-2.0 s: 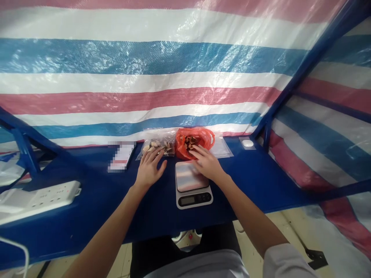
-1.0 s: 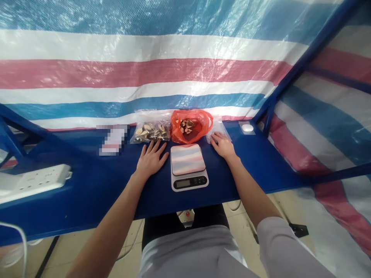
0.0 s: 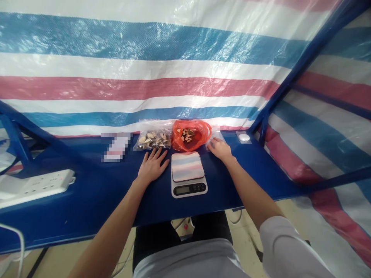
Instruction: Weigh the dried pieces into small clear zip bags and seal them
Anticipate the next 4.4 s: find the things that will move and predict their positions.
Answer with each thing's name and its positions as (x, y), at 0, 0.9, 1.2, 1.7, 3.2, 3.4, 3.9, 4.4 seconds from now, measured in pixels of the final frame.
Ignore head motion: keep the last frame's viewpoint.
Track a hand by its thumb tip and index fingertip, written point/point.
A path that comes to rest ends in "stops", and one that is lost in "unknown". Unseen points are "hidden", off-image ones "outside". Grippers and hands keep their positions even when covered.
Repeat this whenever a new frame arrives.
small clear zip bag: (215, 140) (216, 139) (210, 138) (188, 143) (169, 153) (168, 154) (175, 154) (179, 151)
left hand: (168, 161)/(167, 150) (166, 159)/(167, 153) (182, 146)/(183, 147) (178, 136)/(183, 144) (171, 145)/(171, 143) (176, 136)/(175, 146) (181, 142)/(179, 146) (177, 148)/(173, 151)
right hand: (208, 145)/(209, 142) (219, 133)/(216, 134) (211, 131)/(209, 131) (197, 139)/(195, 140) (180, 144)/(178, 143) (179, 146)/(177, 146) (180, 145)/(178, 145) (183, 146)/(183, 147)

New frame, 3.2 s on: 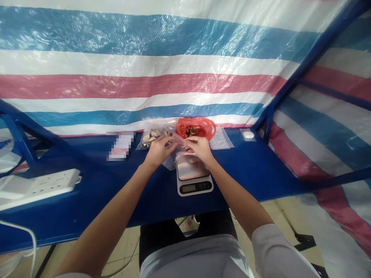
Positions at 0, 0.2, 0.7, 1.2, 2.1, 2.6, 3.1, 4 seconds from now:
small clear zip bag: (176, 151) (174, 153) (180, 152) (184, 150) (184, 149) (183, 150) (182, 149) (182, 143)
left hand: (176, 143)/(175, 141) (180, 134)/(180, 144) (186, 140)/(183, 144) (182, 146)/(177, 149) (192, 153)/(179, 130) (190, 152)/(183, 134) (189, 154)/(182, 136) (189, 144)/(184, 133)
right hand: (184, 142)/(183, 141) (184, 144)/(182, 144) (185, 143)/(183, 143) (187, 144)/(188, 145) (185, 144)/(185, 145) (184, 143)/(181, 143) (181, 146)/(179, 148) (193, 135)/(191, 136)

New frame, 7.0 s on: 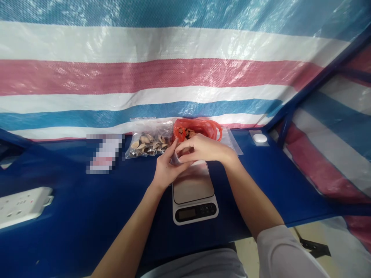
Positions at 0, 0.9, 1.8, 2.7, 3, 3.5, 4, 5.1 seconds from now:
small clear zip bag: (180, 158) (176, 154) (176, 154) (177, 158) (176, 159) (174, 154) (172, 153) (171, 155)
pinch of tan dried slices: hidden hidden (190, 139) (180, 153) (175, 153) hidden hidden hidden
left hand: (192, 162)/(178, 138) (185, 157)/(176, 141) (185, 157)/(176, 142) (188, 160)/(180, 142) (187, 161)/(181, 143) (184, 158)/(175, 142) (181, 156)/(172, 140) (180, 155)/(172, 140)

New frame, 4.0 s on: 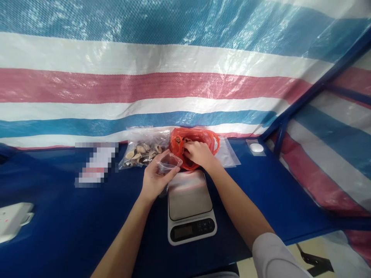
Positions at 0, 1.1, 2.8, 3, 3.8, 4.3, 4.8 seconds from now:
small clear zip bag: (169, 164) (169, 166) (166, 176) (167, 176) (182, 170) (192, 180) (194, 177)
pinch of tan dried slices: hidden (188, 148) (167, 167) hidden hidden hidden hidden
left hand: (178, 167)/(170, 150) (178, 166)/(170, 150) (181, 174)/(176, 156) (180, 173)/(176, 156) (186, 182)/(183, 159) (183, 192)/(183, 174) (175, 185)/(175, 169)
right hand: (185, 150)/(182, 148) (187, 147)/(188, 149) (174, 168)/(173, 174) (172, 168)/(173, 175) (194, 176)/(190, 172) (213, 186)/(209, 179) (225, 178)/(220, 170)

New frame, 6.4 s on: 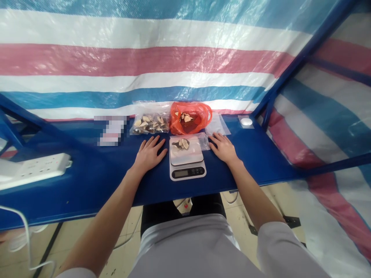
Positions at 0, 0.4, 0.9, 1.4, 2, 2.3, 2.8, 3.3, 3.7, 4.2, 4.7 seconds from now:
small clear zip bag: (189, 143) (190, 144) (188, 145) (182, 138) (184, 135) (184, 138) (184, 142) stops
left hand: (165, 149)/(165, 140) (173, 143)/(175, 135) (181, 147)/(184, 140) (189, 125)/(190, 120) (183, 118)/(182, 119) (180, 121)/(178, 126) (175, 124)/(175, 126) (174, 126)/(174, 130) (176, 127)/(175, 130) (177, 128)/(175, 129) (174, 127)/(173, 128)
right hand: (210, 143)/(208, 137) (209, 139)/(207, 137) (201, 142)/(200, 140) (194, 133)/(190, 131) (196, 122)/(195, 120) (193, 121)/(192, 123) (193, 125)/(192, 129) (190, 124)/(190, 129) stops

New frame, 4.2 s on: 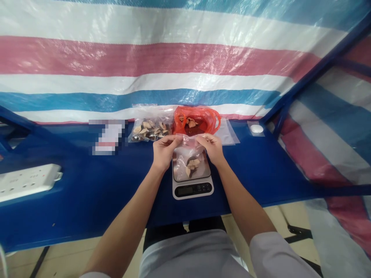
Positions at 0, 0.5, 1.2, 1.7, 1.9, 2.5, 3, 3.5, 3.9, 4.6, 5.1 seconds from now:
left hand: (183, 138)/(181, 138) (179, 136)/(178, 137) (182, 138)/(180, 139) (185, 139)/(183, 139) (184, 139)/(182, 139) (185, 140)/(184, 140) (186, 141)/(185, 141) (186, 140)/(185, 140) (189, 141)/(186, 140) (190, 142)/(188, 143) (185, 139)/(184, 140)

